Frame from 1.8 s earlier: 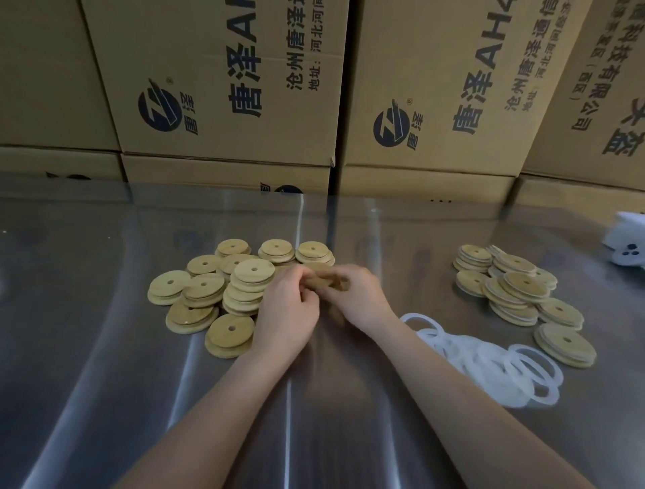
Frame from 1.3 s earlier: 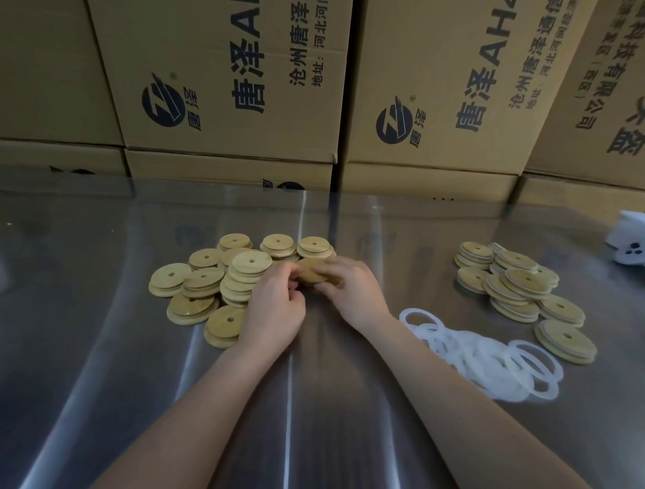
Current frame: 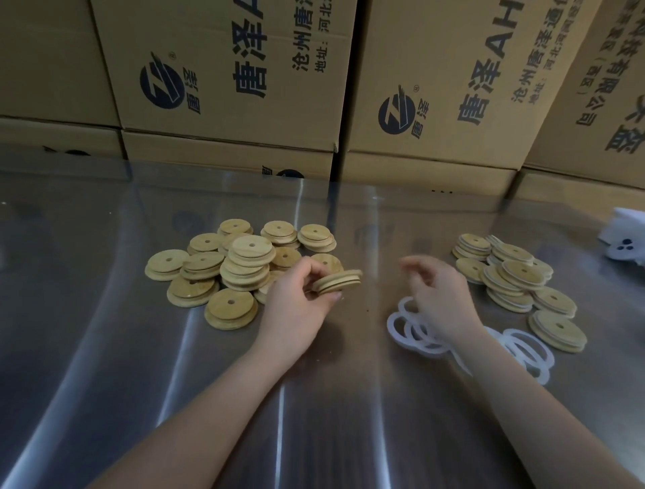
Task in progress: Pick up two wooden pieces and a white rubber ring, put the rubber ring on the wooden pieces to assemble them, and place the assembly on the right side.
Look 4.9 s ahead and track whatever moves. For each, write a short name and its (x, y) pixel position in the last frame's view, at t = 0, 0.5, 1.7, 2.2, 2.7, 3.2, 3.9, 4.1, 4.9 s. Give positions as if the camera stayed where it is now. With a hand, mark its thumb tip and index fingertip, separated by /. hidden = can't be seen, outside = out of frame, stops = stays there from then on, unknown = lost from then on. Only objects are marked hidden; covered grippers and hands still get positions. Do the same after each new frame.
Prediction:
round wooden lid with hole: (337, 281) (335, 282) (337, 297) (357, 299) (354, 296) (355, 292) (354, 288) (355, 290) (344, 284)
white rubber ring: (414, 309) (409, 312) (384, 290) (361, 302) (358, 300) (357, 297) (356, 294) (356, 295) (344, 285)
left hand: (339, 295)/(336, 280) (338, 294)/(335, 276) (342, 293)/(338, 277) (370, 305)/(365, 276) (356, 297)/(363, 268) (351, 283)/(351, 282) (347, 287)/(342, 287) (351, 289)/(349, 283) (335, 278)/(348, 257)
right hand: (414, 271)/(398, 259) (429, 298)/(412, 302) (383, 270)/(378, 256) (363, 280)/(360, 275) (368, 281)/(364, 277) (367, 278)/(365, 272) (370, 279)/(367, 275) (370, 280)/(366, 276) (366, 278)/(364, 273)

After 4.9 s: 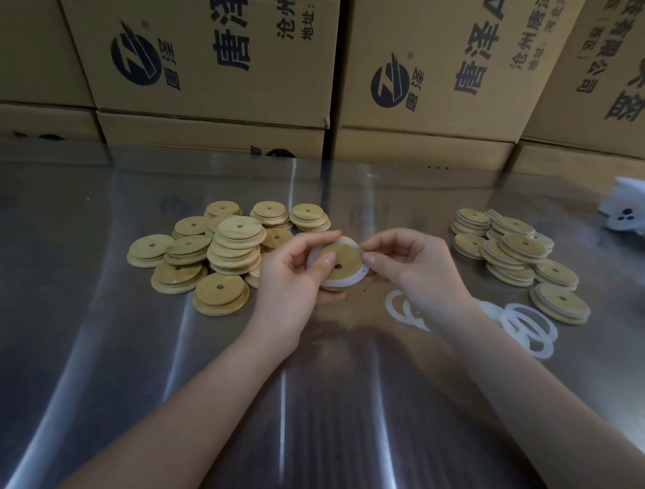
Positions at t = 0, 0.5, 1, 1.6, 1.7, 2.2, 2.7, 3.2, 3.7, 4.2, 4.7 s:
round wooden lid with hole: (339, 263) (330, 264) (335, 272) (337, 267) (336, 267) (340, 271) (339, 266) (330, 269) (328, 268) (327, 269) (335, 271)
left hand: (330, 257)/(342, 234) (347, 271)/(350, 247) (338, 264)/(346, 235) (334, 266)/(344, 238) (333, 270)/(343, 243) (335, 271)/(347, 247) (328, 267)/(344, 239) (339, 281)/(338, 255) (332, 263)/(347, 238) (329, 261)/(340, 233) (335, 269)/(340, 243)
right hand: (362, 255)/(360, 251) (356, 263)/(350, 257) (352, 262)/(357, 268) (363, 260)/(370, 253) (361, 261)/(366, 261) (358, 260)/(361, 260) (369, 255)/(367, 263) (356, 265)/(355, 266) (349, 262)/(350, 261) (354, 264)/(355, 266) (358, 256)/(357, 258)

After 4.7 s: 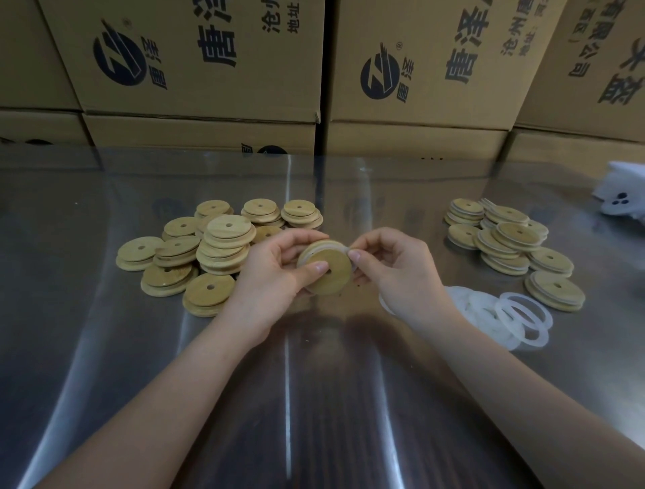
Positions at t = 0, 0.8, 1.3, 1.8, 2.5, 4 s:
left hand: (326, 265)/(330, 239) (325, 279)/(331, 252) (327, 274)/(328, 252) (330, 278)/(328, 252) (321, 265)/(321, 237) (326, 265)/(326, 222)
right hand: (349, 251)/(347, 253) (347, 264)/(344, 255) (354, 259)/(362, 245) (352, 258)/(360, 244) (348, 265)/(357, 247) (346, 255)/(345, 242)

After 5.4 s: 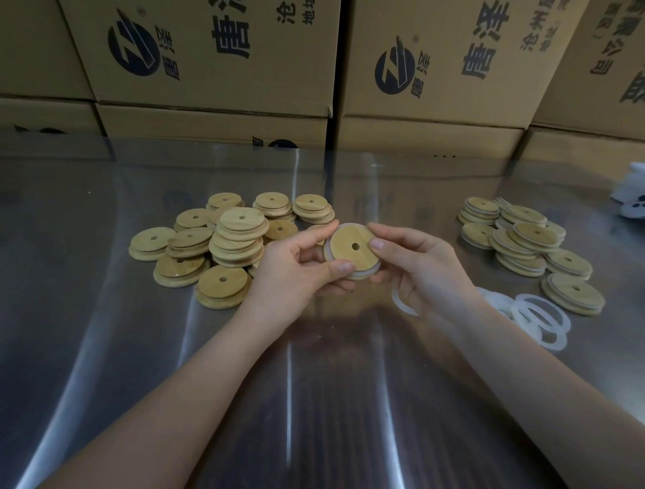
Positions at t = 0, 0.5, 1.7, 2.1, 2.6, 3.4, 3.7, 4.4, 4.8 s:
round wooden lid with hole: (353, 250) (395, 228) (453, 242) (477, 241) stops
white rubber ring: (352, 253) (392, 231) (452, 246) hidden hidden (476, 246) stops
round wooden lid with hole: (242, 221) (242, 221) (242, 221) (242, 221) (242, 221) (245, 220) (251, 221) (327, 241) (326, 257)
white rubber ring: (408, 299) (408, 299) (408, 299) (408, 299) (408, 299) (411, 302) (408, 302) (383, 268) (375, 275)
left hand: (349, 268)/(339, 222) (342, 265)/(347, 249) (338, 271)/(355, 270) (339, 271)/(356, 270) (292, 232)/(308, 221) (260, 227)/(221, 210) (268, 229)/(234, 200) (331, 264)/(319, 222) (328, 284)/(328, 236)
right hand: (374, 245)/(365, 231) (410, 230)/(408, 217) (458, 248)/(461, 239) (435, 255)/(438, 265) (439, 249)/(437, 243) (399, 287)/(396, 285) (400, 282)/(400, 285) (395, 246)/(394, 250) (382, 249)/(384, 253)

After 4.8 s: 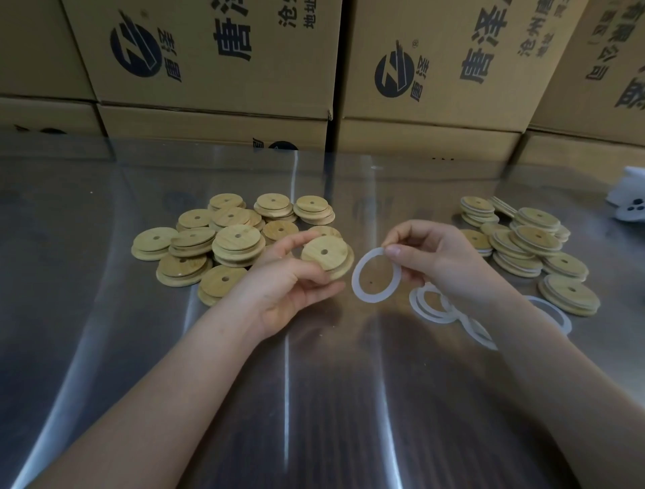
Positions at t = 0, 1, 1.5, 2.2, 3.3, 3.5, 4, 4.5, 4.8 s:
round wooden lid with hole: (328, 257) (361, 287) (359, 281) (358, 275) (360, 277) (360, 275) (354, 267) (340, 264) (338, 259)
white rubber ring: (377, 274) (359, 283) (358, 277) (356, 275) (358, 278) (358, 275) (353, 265) (342, 267) (345, 266)
left hand: (330, 283)/(329, 237) (360, 285)/(368, 254) (357, 274)/(364, 248) (351, 258)/(342, 262) (355, 272)/(357, 256) (352, 268)/(357, 254) (342, 264)/(350, 239) (349, 260)/(348, 243) (349, 264)/(356, 230)
right hand: (383, 250)/(384, 254) (366, 254)/(368, 256) (370, 251)/(372, 254) (370, 252)/(373, 253) (370, 254)/(365, 252) (371, 251)/(363, 246) (374, 252)/(375, 240) (357, 260)/(362, 256) (359, 255)/(360, 257)

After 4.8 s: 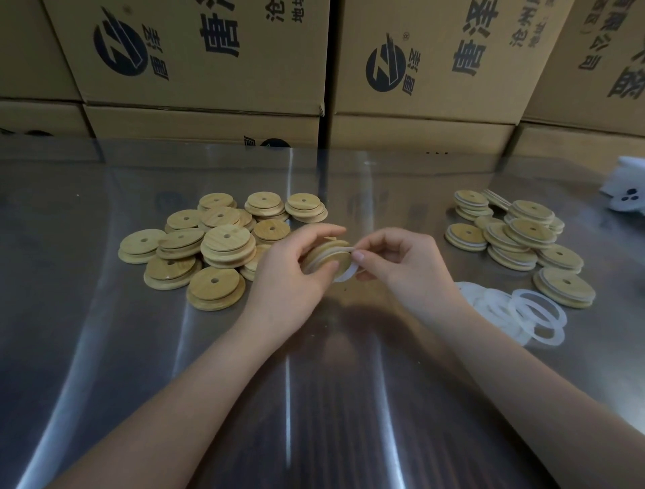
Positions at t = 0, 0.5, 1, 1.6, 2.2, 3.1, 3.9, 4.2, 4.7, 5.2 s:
round wooden lid with hole: (328, 258) (328, 259) (323, 260) (325, 264) (322, 264) (325, 271) (322, 261) (326, 267) (328, 272) (327, 264)
left hand: (340, 262)/(346, 227) (337, 267)/(347, 234) (341, 268)/(346, 247) (334, 257)/(344, 234) (333, 272)/(346, 246) (334, 263)/(340, 247) (327, 269)/(344, 244) (336, 268)/(352, 248) (337, 264)/(341, 236) (331, 260)/(336, 230)
right hand: (351, 252)/(351, 255) (353, 258)/(358, 263) (341, 263)/(346, 263) (349, 257)/(355, 264) (346, 265)/(346, 268) (345, 260)/(351, 263) (347, 263)/(351, 266) (347, 258)/(349, 261) (347, 260)/(351, 261) (352, 256)/(355, 261)

